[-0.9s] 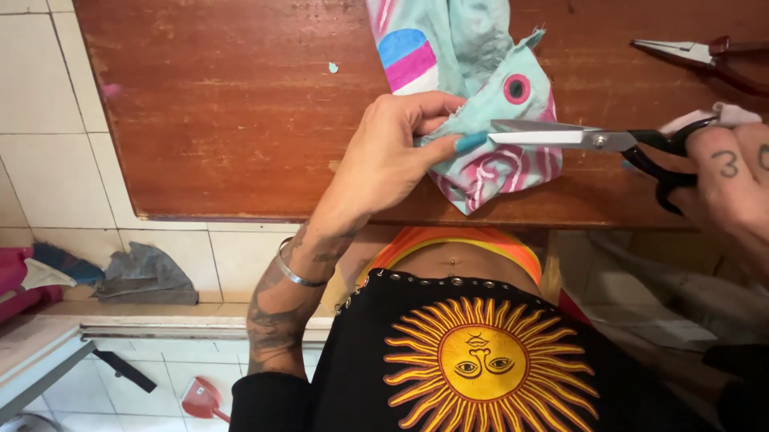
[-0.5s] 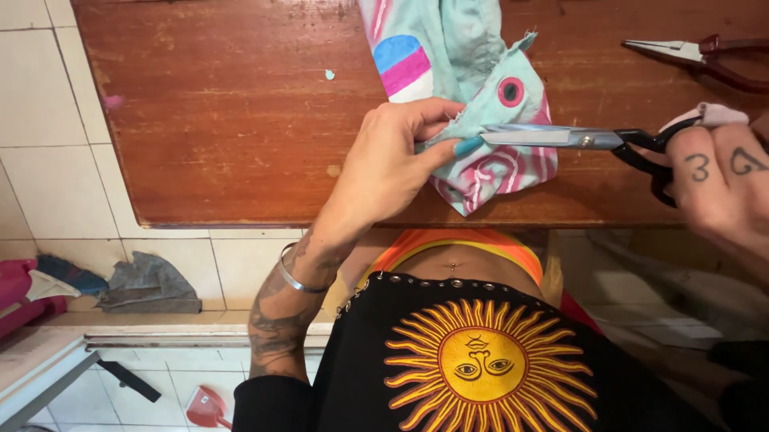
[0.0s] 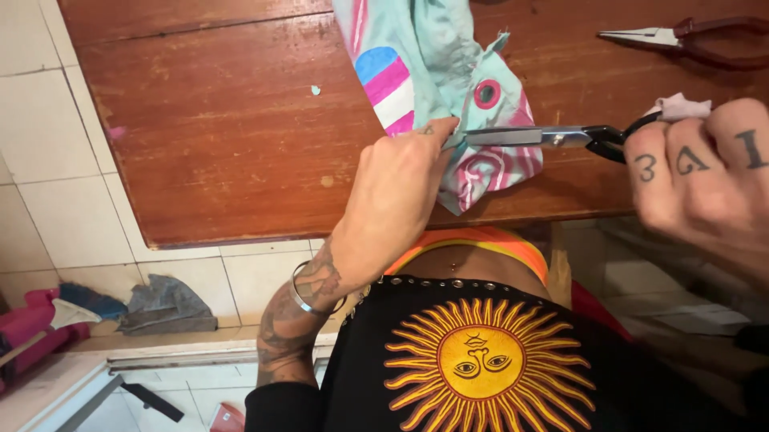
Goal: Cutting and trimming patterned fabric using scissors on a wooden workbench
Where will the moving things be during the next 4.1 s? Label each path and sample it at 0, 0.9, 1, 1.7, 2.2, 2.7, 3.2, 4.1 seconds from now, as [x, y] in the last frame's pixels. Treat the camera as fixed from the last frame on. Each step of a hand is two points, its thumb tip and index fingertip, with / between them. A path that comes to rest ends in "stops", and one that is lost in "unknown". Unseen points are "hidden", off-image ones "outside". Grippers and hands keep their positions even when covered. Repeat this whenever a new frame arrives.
black-handled scissors: [559, 137] [572, 143] [574, 142] [573, 143] [509, 253] [434, 264] [492, 239] [492, 244]
mint and pink patterned fabric: [447, 106] [453, 105] [454, 104] [458, 103] [459, 85] [444, 93] [444, 103] [449, 118]
pale pink fabric scrap: [679, 108] [695, 113] [698, 111] [693, 116] [524, 189] [463, 190] [500, 193] [496, 294]
left hand: [441, 151]/[454, 122] [456, 157]/[459, 127] [457, 157]/[459, 127] [461, 158]/[461, 125] [475, 88]/[470, 91] [459, 82]/[460, 93] [441, 155]/[437, 119] [441, 182]/[435, 152]
right hand: [665, 116]/[697, 148] [689, 108]/[706, 165] [689, 107]/[708, 167] [696, 119]/[705, 165] [532, 219]/[539, 199] [472, 229]/[455, 221] [514, 245]/[527, 214] [533, 289]/[523, 313]

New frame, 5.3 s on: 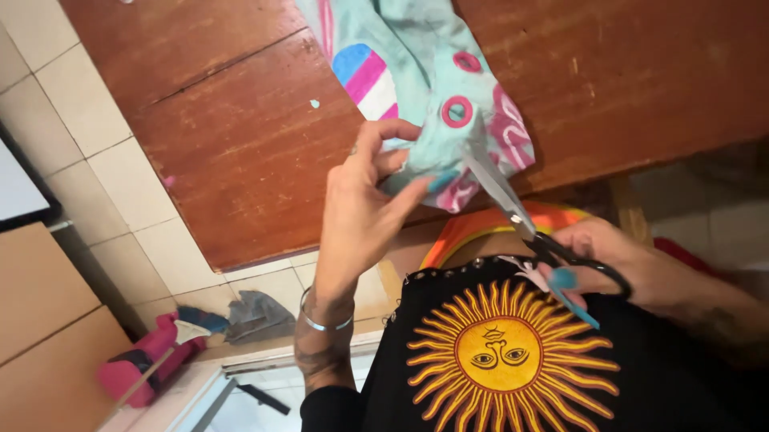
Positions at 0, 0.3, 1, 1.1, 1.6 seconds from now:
black-handled scissors: [519, 220] [511, 233] [511, 227] [512, 228] [528, 226]
pale pink fabric scrap: [529, 272] [520, 288] [522, 270] [524, 268] [539, 265]
right hand: [547, 286]/[560, 295] [557, 280]/[563, 296] [531, 281]/[567, 297] [529, 283]/[566, 299] [550, 286]/[586, 295]

